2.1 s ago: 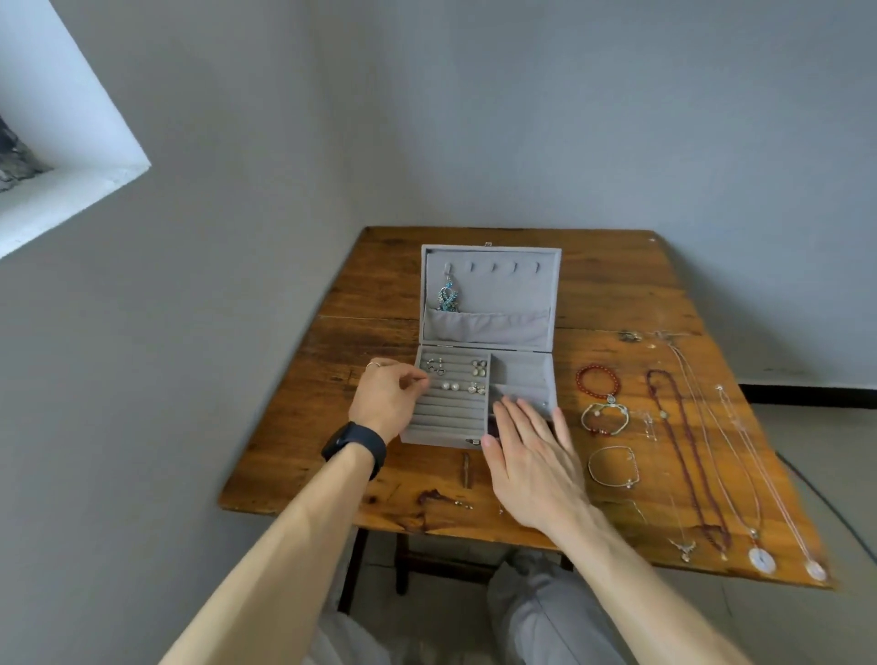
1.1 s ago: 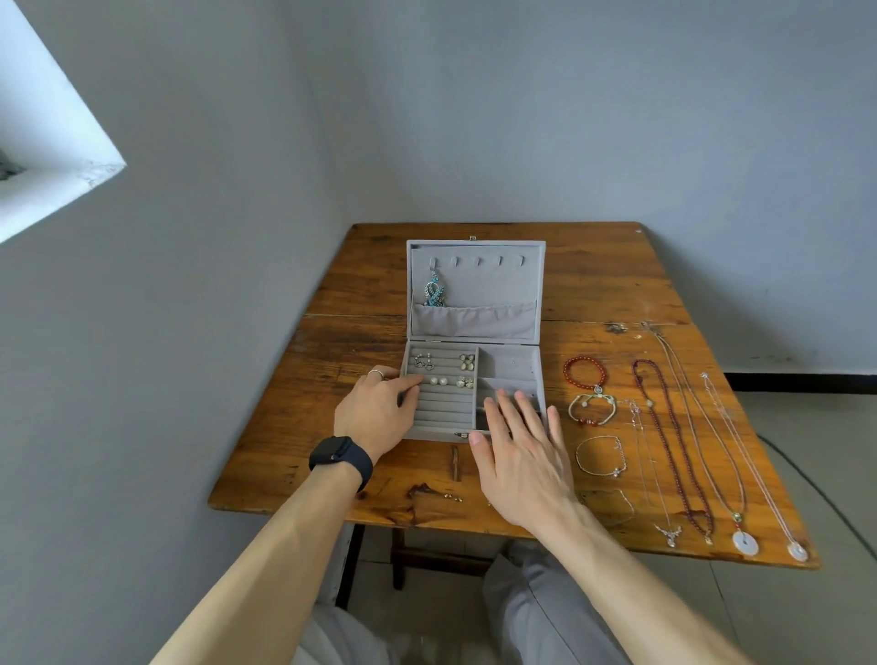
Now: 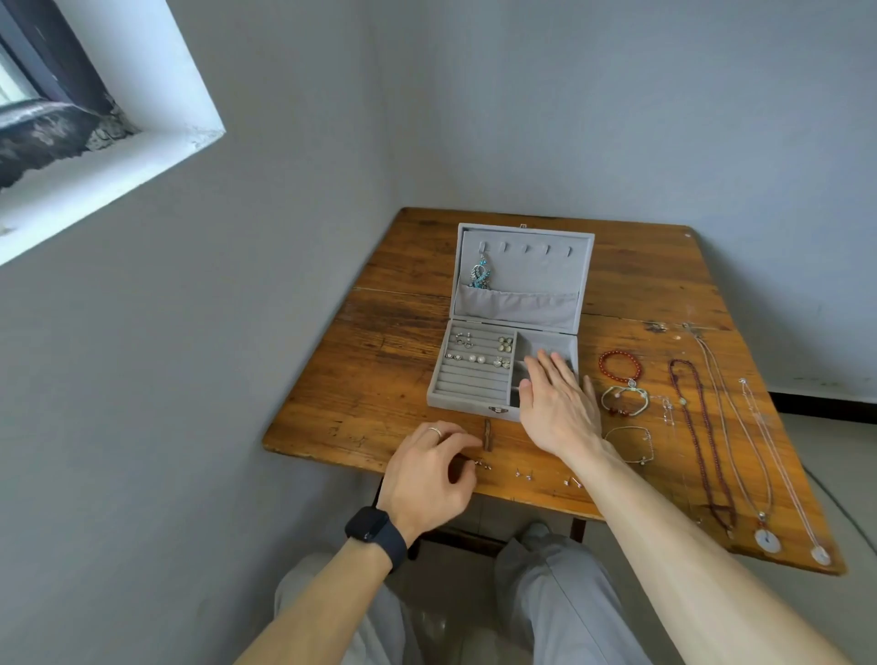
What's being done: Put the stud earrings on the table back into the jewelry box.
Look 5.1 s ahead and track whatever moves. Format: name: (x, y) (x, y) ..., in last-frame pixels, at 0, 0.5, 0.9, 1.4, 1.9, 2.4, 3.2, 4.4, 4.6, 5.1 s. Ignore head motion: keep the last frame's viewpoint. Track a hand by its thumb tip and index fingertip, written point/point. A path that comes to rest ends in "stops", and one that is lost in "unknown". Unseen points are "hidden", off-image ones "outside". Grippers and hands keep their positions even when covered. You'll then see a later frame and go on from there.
small silver stud earring: (478, 463) (473, 461) (414, 440) (403, 468) (395, 434) (395, 408) (399, 409) (491, 393) stops
small silver stud earring: (488, 468) (488, 468) (488, 468) (485, 460) (482, 451) (508, 377) (497, 382) hidden hidden hidden
left hand: (469, 459)/(478, 438) (466, 447)/(469, 445) (416, 441)/(418, 442) (392, 470)/(395, 448) (389, 435)/(396, 424) (390, 405)/(399, 399) (394, 407)/(403, 401) (491, 390)/(490, 392) stops
right hand: (526, 377)/(529, 354) (528, 373)/(536, 345) (508, 465)/(512, 433) (488, 479)/(494, 460) (487, 460)/(485, 457) (514, 379)/(510, 379) (506, 398)/(493, 382) (565, 558)/(590, 497) stops

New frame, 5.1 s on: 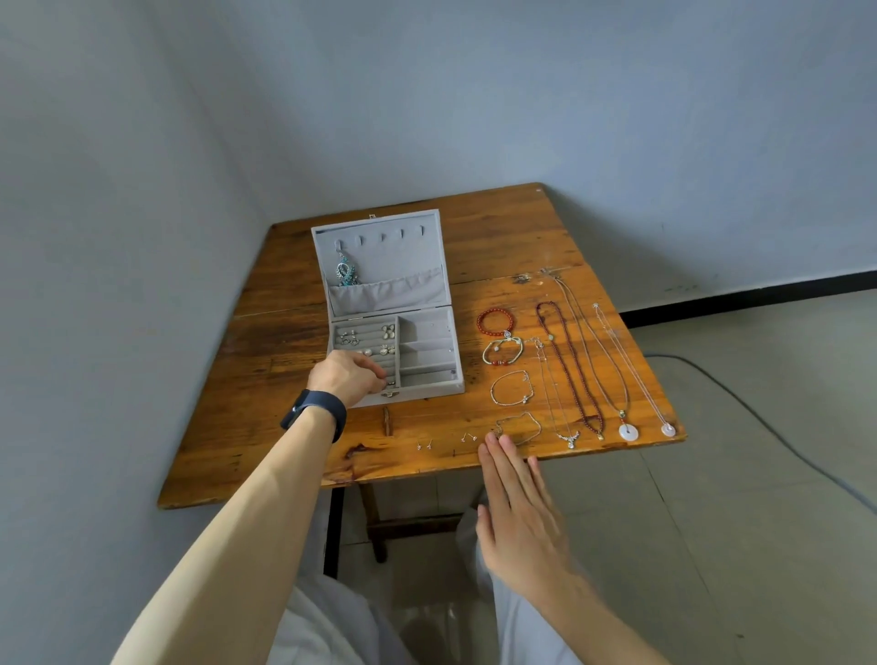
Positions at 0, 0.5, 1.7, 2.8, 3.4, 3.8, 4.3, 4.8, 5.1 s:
shiny stud earring: (463, 439) (463, 439) (462, 437) (367, 383) stops
shiny stud earring: (474, 436) (474, 436) (524, 484) (448, 447) (449, 441) (385, 376) (359, 383) stops
left hand: (383, 381)/(385, 377) (375, 390)/(380, 375) (462, 422)/(460, 417) (368, 378)/(368, 382) (370, 385)/(352, 368) (343, 395)/(320, 360) stops
right hand: (483, 508)/(488, 447) (487, 458)/(486, 442) (530, 497)/(524, 494) (453, 457)/(450, 447) (453, 455)/(449, 446) (387, 378)/(384, 379) (355, 378)/(355, 380) (357, 382)/(370, 321) (350, 384)/(401, 315)

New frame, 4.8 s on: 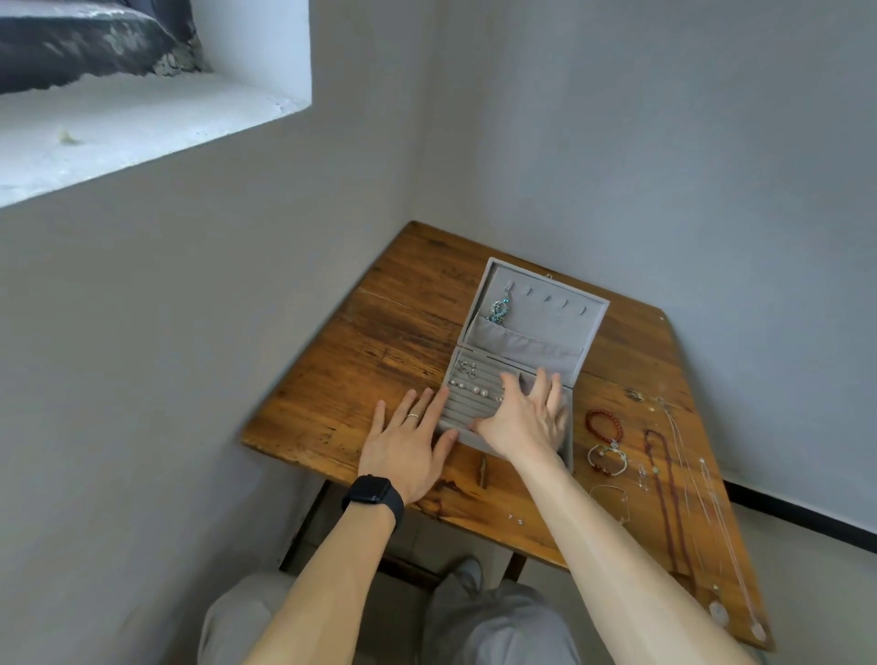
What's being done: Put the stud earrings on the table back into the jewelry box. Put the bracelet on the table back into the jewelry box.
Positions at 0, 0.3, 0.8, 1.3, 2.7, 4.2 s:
red bead bracelet: (603, 426) (603, 426) (603, 425) (622, 428) (621, 443) (537, 397)
silver charm bracelet with red beads: (607, 459) (607, 459) (607, 459) (607, 459) (507, 386) (513, 417)
left hand: (450, 425)/(442, 382) (452, 426)/(443, 382) (454, 426)/(445, 382) (462, 425)/(450, 382) (510, 387)/(508, 381) (500, 404)/(503, 396)
right hand: (469, 418)/(505, 368) (466, 418)/(531, 377) (605, 430)/(615, 424) (645, 419)/(640, 422) (637, 447)/(636, 440) (547, 417)/(544, 413)

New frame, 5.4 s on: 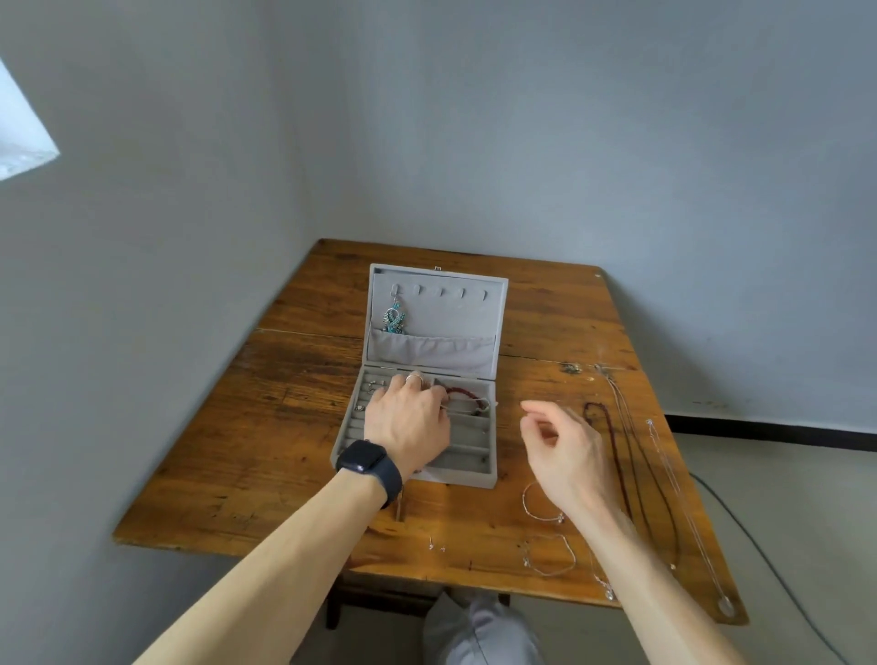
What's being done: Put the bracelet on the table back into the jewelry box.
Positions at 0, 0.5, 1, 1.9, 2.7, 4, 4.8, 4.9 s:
thin silver bangle: (544, 502) (544, 502) (546, 500) (495, 447) (470, 430) (460, 434) stops
thin silver pendant necklace: (597, 528) (597, 528) (597, 528) (597, 528) (597, 528) (597, 528) (620, 571) (627, 582)
left hand: (440, 406)/(442, 392) (437, 477)/(435, 435) (435, 480)/(434, 436) (433, 482)/(427, 430) (435, 483)/(424, 428) (387, 541)/(375, 483) (401, 524)/(385, 476) (440, 517)/(431, 473)
right hand: (528, 423)/(524, 405) (550, 526)/(549, 513) (551, 511)/(544, 515) (505, 438)/(492, 433) (480, 421)/(467, 417) (613, 635)/(621, 584) (645, 584)/(633, 580) (651, 555)/(637, 557)

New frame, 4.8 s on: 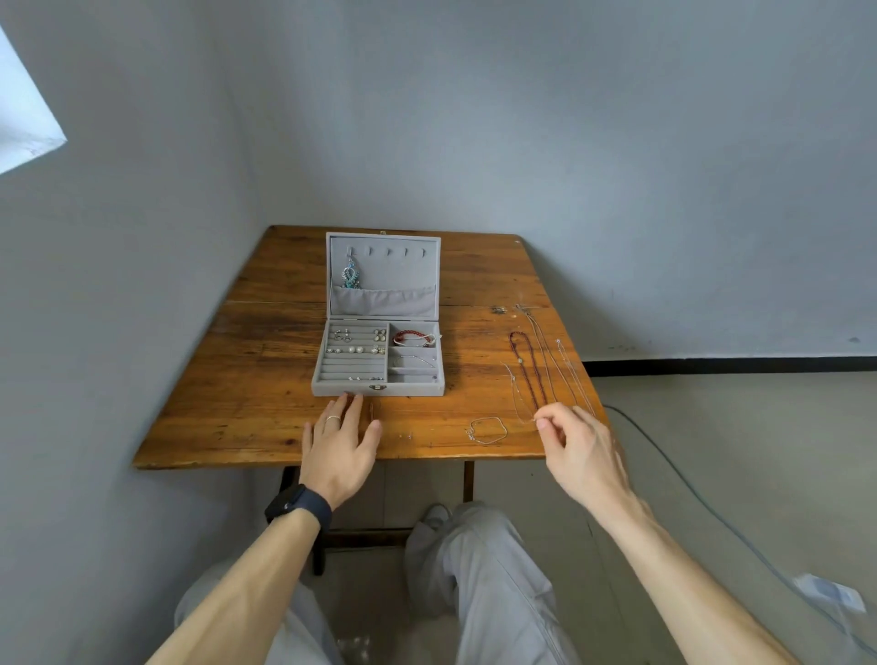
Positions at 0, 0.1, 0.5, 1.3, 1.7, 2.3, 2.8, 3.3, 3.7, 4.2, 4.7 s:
thin silver pendant necklace: (522, 398) (523, 394) (512, 400) (428, 369) (376, 369) (365, 270) (362, 239) (373, 248) (372, 257) (371, 261) (369, 269)
left hand: (375, 417)/(358, 392) (404, 398)/(394, 379) (502, 357)/(529, 357) (386, 384)/(389, 409) (329, 350)/(330, 374) (330, 231)/(333, 241) (342, 207)/(346, 212) (370, 236)/(368, 241) (362, 245)/(355, 252) (359, 244)/(352, 247) (355, 251)/(359, 218)
right hand: (547, 422)/(540, 423) (546, 396)/(538, 400) (524, 345)/(521, 351) (493, 340)/(481, 330) (444, 379)/(438, 372) (406, 302)/(404, 301) (381, 281)/(383, 281) (373, 257)/(372, 252) (383, 252)/(387, 253) (382, 255)/(385, 254) (403, 263)/(409, 230)

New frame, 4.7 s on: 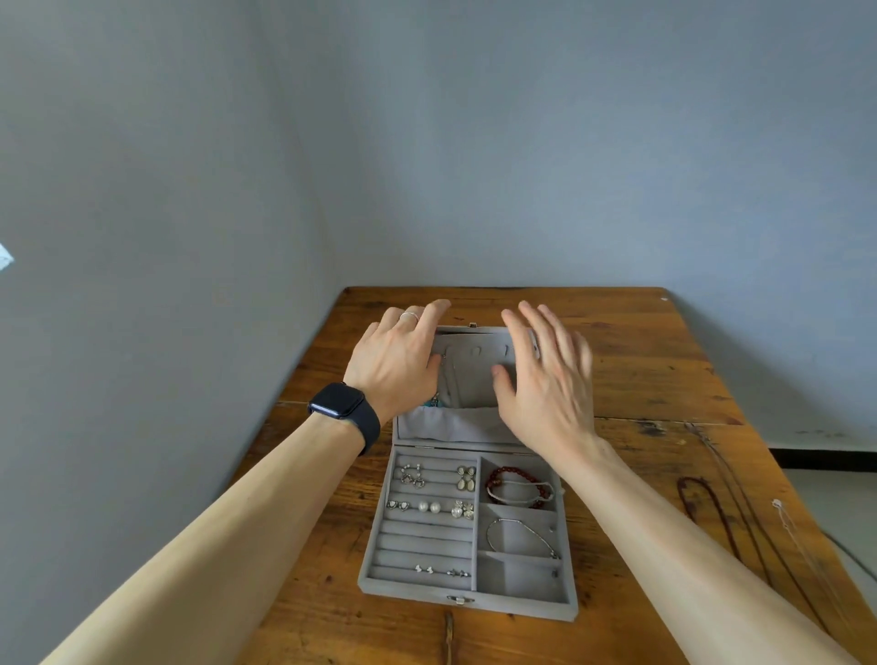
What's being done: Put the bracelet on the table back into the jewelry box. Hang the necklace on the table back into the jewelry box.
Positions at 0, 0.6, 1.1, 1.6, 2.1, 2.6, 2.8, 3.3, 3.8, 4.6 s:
dark red cord necklace: (708, 518) (708, 518) (708, 518) (708, 518) (697, 524) (705, 590) (696, 619) (643, 608) (528, 461) (461, 325)
left hand: (433, 353)/(439, 304) (432, 357)/(446, 313) (441, 571)/(425, 483) outside/(375, 627) outside/(373, 628) outside outside (745, 636)/outside (509, 483)/(491, 495) (418, 230)/(418, 236)
right hand: (503, 369)/(512, 320) (526, 373)/(521, 329) outside/(643, 661) outside outside outside outside outside outside (503, 380)/(499, 379)

